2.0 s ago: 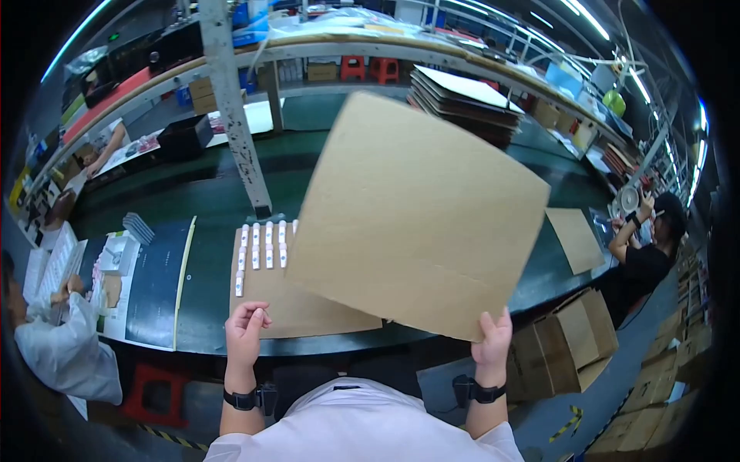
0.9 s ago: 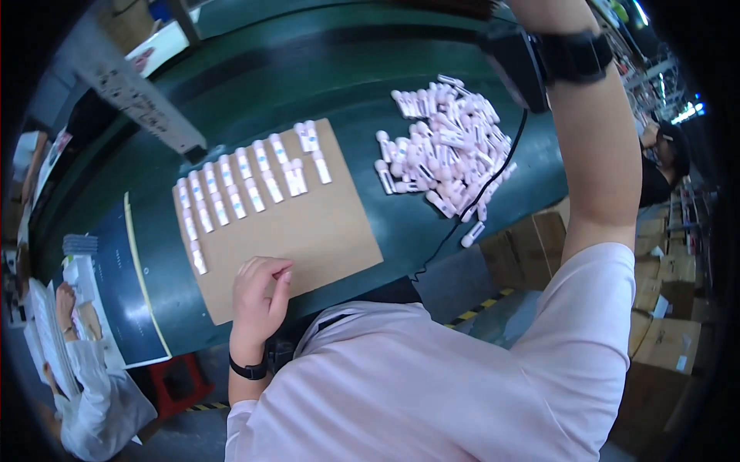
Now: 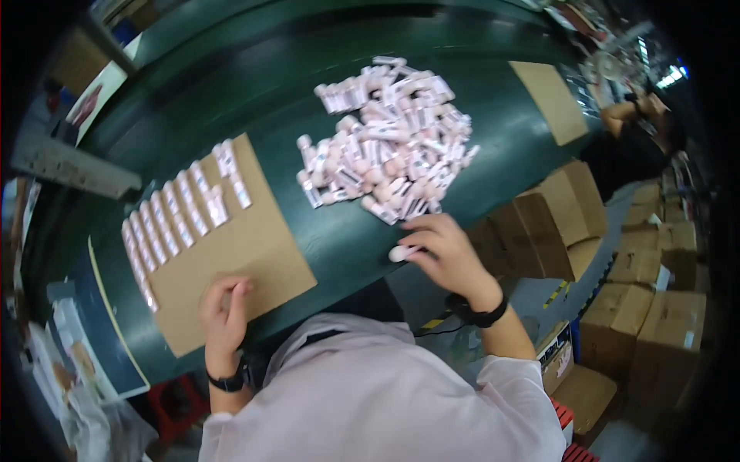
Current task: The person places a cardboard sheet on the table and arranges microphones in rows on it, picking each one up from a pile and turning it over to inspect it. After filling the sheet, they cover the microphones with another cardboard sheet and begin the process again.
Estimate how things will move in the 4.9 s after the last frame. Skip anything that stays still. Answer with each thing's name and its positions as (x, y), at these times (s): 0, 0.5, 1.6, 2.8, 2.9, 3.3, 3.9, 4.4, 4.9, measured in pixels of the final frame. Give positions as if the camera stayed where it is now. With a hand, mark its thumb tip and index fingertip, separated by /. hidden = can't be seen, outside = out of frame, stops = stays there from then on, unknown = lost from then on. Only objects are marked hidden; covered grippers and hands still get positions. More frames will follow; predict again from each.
small pink microphone: (407, 252) (232, 301) (242, 315) (247, 320) (244, 320) (171, 302) (164, 290) (162, 282) (162, 282)
left hand: (238, 283)/(243, 284) (224, 317)/(213, 297) (249, 327)/(231, 311) (256, 323)/(248, 308) (252, 320)/(244, 306) (182, 310)/(173, 299) (179, 305)/(171, 293) (180, 309)/(166, 293) (221, 316)/(210, 301)
right hand: (412, 252)/(407, 239) (241, 307)/(234, 293) (269, 316)/(259, 296) (265, 324)/(250, 316) (263, 327)/(246, 313) (282, 305)/(267, 288) unknown

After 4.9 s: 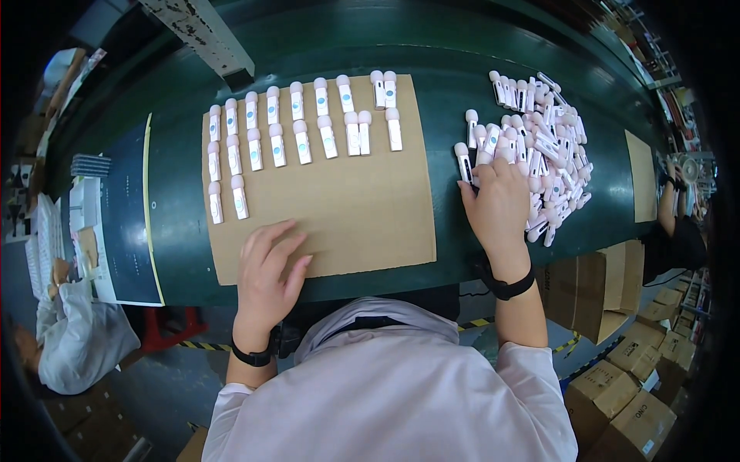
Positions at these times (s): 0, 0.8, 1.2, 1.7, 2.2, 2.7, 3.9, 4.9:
small pink microphone: (464, 164) (359, 266) (354, 276) (352, 280) (360, 283) (286, 229) (260, 192) (260, 192)
left hand: (303, 259)/(300, 238) (344, 275)/(339, 249) (353, 288)/(347, 264) (350, 287)/(345, 267) (362, 288)/(362, 270) (287, 244)/(285, 228) (275, 236)/(269, 212) (293, 243)/(293, 225)
right hand: (469, 182)/(477, 175) (386, 277)/(376, 255) (376, 283)/(376, 257) (375, 287)/(381, 265) (377, 287)/(376, 273) (385, 267)/(376, 245) (404, 261)/(400, 249) (517, 228)/(525, 218)

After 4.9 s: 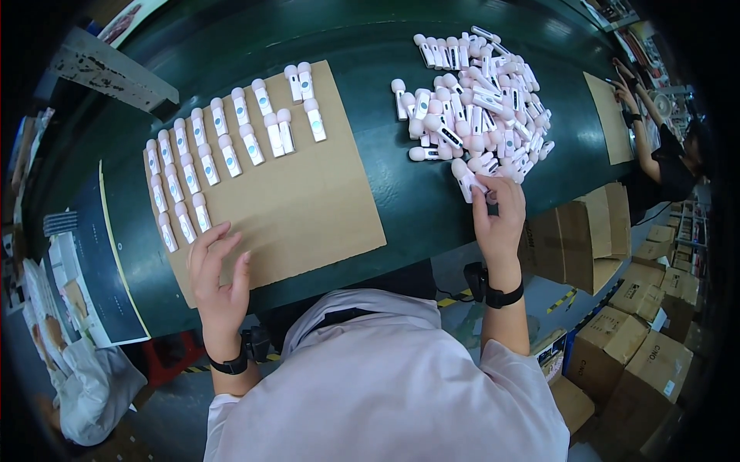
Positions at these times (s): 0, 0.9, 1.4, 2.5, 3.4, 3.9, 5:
small pink microphone: (465, 185) (323, 256) (300, 266) (292, 264) (298, 264) (282, 252) (255, 259)
small pink microphone: (472, 177) (318, 243) (300, 233) (281, 249) (282, 253) (304, 245) (263, 260)
left hand: (241, 255)/(236, 238) (318, 272)/(306, 249) (294, 280)/(277, 244) (289, 260)/(272, 225) (294, 263)/(285, 237) (286, 258)/(274, 229) (262, 262)/(256, 245)
right hand: (474, 192)/(481, 180) (348, 246)/(334, 229) (328, 238)/(311, 218) (308, 267)/(290, 237) (306, 271)/(300, 235) (307, 258)/(305, 221) (282, 258)/(266, 246)

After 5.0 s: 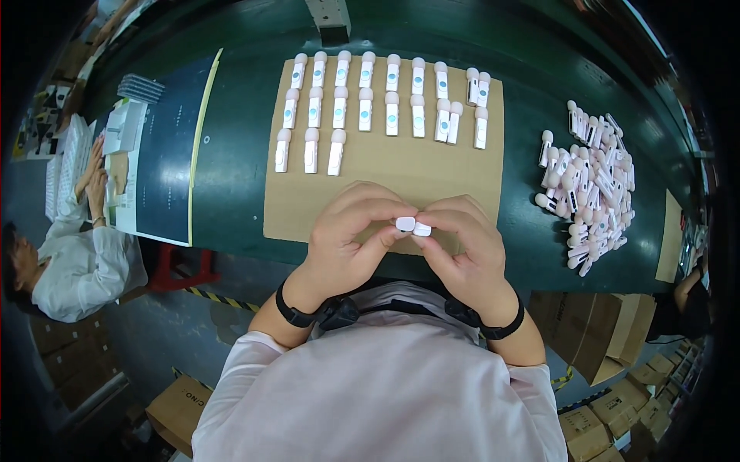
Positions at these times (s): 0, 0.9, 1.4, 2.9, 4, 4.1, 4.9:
small pink microphone: (405, 224) (366, 161) (368, 150) stops
small pink microphone: (422, 229) (390, 175) (393, 152) stops
small pink microphone: hidden hidden hidden (542, 163) (527, 224) (522, 223) (478, 214)
small pink microphone: hidden hidden hidden (571, 202) (535, 206) (530, 205) (476, 196)
left hand: (401, 229)/(410, 211) (363, 194)/(367, 188) (366, 185)/(373, 174) (538, 183)/(526, 169) (513, 225)/(525, 178) (508, 224)/(520, 177) (453, 197)/(464, 175)
right hand: (419, 234)/(420, 217) (396, 202)/(393, 189) (397, 190)/(393, 176) (568, 215)/(571, 201) (542, 220)/(538, 196) (535, 220)/(532, 196) (464, 226)/(485, 179)

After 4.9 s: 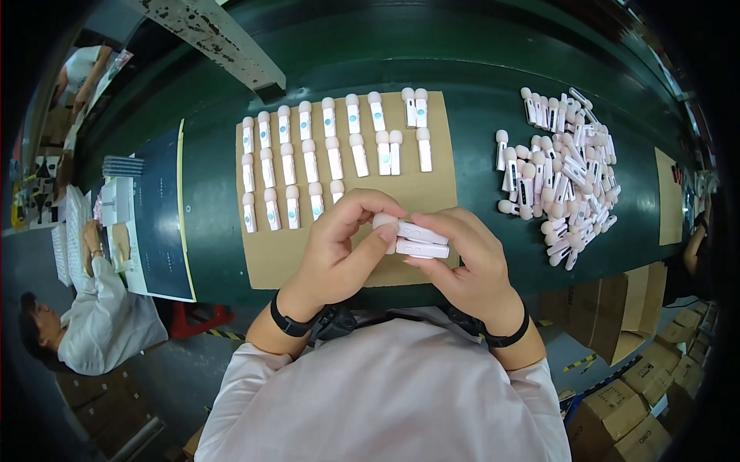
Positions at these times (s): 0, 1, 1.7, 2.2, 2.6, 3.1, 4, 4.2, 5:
small pink microphone: (416, 248) (408, 290) (411, 264) (412, 270) (408, 264) (406, 260) (405, 266) (405, 262) (413, 203)
small pink microphone: (412, 231) (397, 273) (409, 244) (405, 249) (404, 245) (405, 241) (399, 247) (400, 245) (432, 199)
left hand: (389, 237)/(397, 213) (384, 279)/(386, 262) (400, 264)/(392, 214) (400, 247)/(401, 214) (395, 254)/(392, 215) (399, 258)/(393, 213) (391, 244)/(390, 234) (392, 243)/(390, 225) (402, 193)/(416, 169)
right hand: (409, 259)/(415, 215) (400, 301)/(404, 252) (405, 277)/(414, 232) (405, 274)/(410, 238) (404, 272)/(408, 234) (407, 267)/(411, 231) (403, 270)/(405, 234) (402, 268)/(404, 231) (414, 244)/(435, 198)

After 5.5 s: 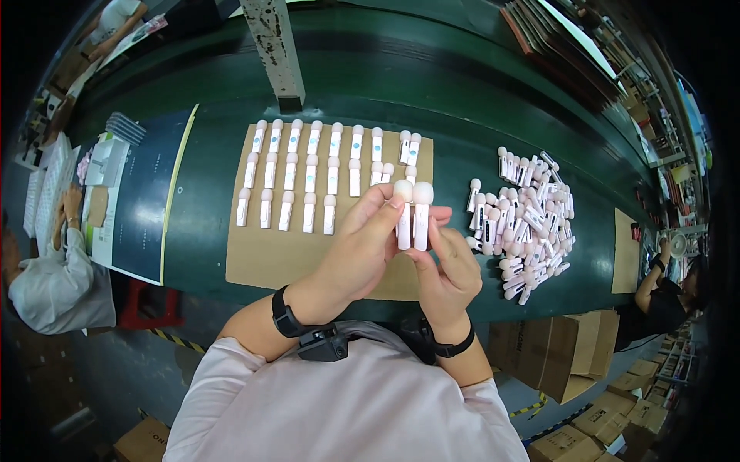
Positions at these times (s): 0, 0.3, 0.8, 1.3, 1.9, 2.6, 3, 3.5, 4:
small pink microphone: (404, 216) (400, 212) (401, 201) (363, 157) (280, 156) (271, 173) (288, 178) (296, 179) (368, 224)
small pink microphone: (421, 216) (419, 217) (419, 212) (566, 130) hidden hidden hidden hidden hidden
left hand: (399, 194)/(419, 191) (415, 213)/(426, 196) (420, 209)/(431, 191) (381, 163)/(390, 165) (296, 158)/(298, 164) (267, 168)/(279, 170) (276, 171)/(295, 169) (298, 187)/(303, 175) (361, 233)/(356, 212)
right hand: (406, 247)/(426, 217) (405, 249)/(423, 218) (410, 241)/(426, 214) (562, 169)/(574, 135) unknown

